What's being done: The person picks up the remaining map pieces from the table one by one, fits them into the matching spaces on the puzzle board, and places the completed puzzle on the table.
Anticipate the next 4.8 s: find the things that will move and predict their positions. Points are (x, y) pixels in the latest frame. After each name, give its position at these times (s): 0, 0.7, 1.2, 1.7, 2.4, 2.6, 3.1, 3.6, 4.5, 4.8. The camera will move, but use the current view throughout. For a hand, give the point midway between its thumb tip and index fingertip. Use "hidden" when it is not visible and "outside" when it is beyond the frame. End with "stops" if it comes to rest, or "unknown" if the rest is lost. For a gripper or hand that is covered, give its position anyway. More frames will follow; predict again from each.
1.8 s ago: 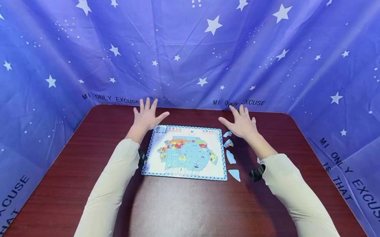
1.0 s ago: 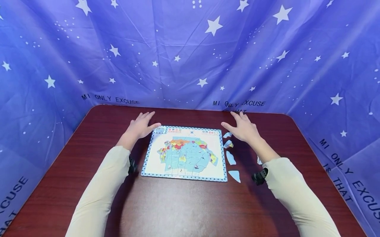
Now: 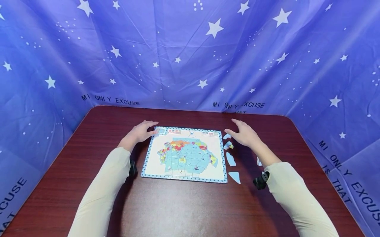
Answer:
right hand: (232, 124) (234, 130) (234, 133) stops

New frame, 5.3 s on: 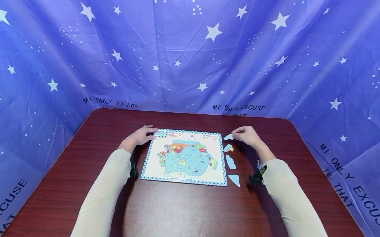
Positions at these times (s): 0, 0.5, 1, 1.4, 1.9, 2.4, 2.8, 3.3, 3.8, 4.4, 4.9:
small light blue puzzle piece: (229, 137) (226, 135) (223, 134) (220, 134) (216, 133) (212, 133) (209, 133) (204, 133) (200, 133) (195, 135) (190, 136)
right hand: (235, 135) (232, 133) (229, 132) (226, 131) (222, 131) (217, 130) (214, 130) (209, 131) (205, 131) (200, 132) (195, 134)

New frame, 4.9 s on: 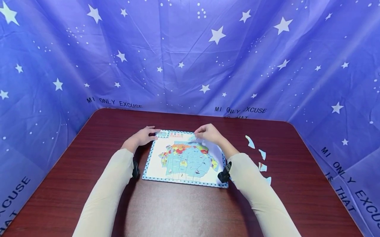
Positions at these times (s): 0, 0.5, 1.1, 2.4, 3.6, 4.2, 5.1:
small light blue puzzle piece: (192, 137) (187, 137) (179, 138) (168, 142) stops
right hand: (197, 135) (191, 135) (184, 134) (173, 139) (173, 141) (171, 142) (171, 144)

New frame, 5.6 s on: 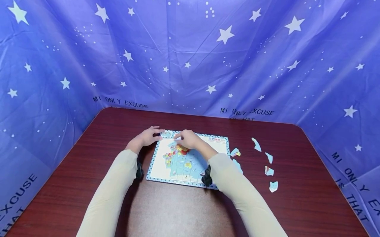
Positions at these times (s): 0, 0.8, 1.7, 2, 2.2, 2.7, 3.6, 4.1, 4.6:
right hand: (177, 141) (168, 146) (169, 146) (169, 146) (170, 146) (172, 146) (177, 143) (190, 141) (208, 139)

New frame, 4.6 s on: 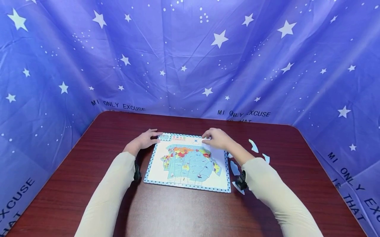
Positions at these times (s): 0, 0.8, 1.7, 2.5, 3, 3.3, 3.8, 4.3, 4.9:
blue puzzle piece with yellow patch: (230, 155) (230, 155) (233, 154) (233, 153) (232, 153) (232, 154) (233, 154) (233, 150) (229, 148)
right hand: (205, 141) (232, 149) (238, 155) (237, 153) (237, 152) (236, 152) (237, 152) (238, 147) (234, 144)

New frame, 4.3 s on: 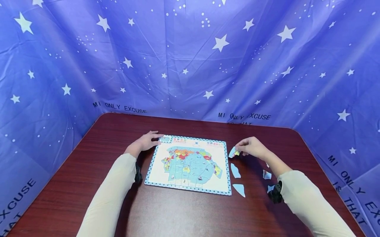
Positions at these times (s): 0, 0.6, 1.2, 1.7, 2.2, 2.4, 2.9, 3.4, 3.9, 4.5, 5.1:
blue puzzle piece with yellow patch: (234, 152) (229, 150) (223, 149) (219, 148) (216, 147) (214, 147) (211, 147) (206, 147) (201, 147) (196, 147) (191, 147)
right hand: (239, 149) (234, 147) (229, 145) (224, 145) (220, 144) (219, 144) (214, 144) (210, 144) (206, 143) (200, 143) (195, 144)

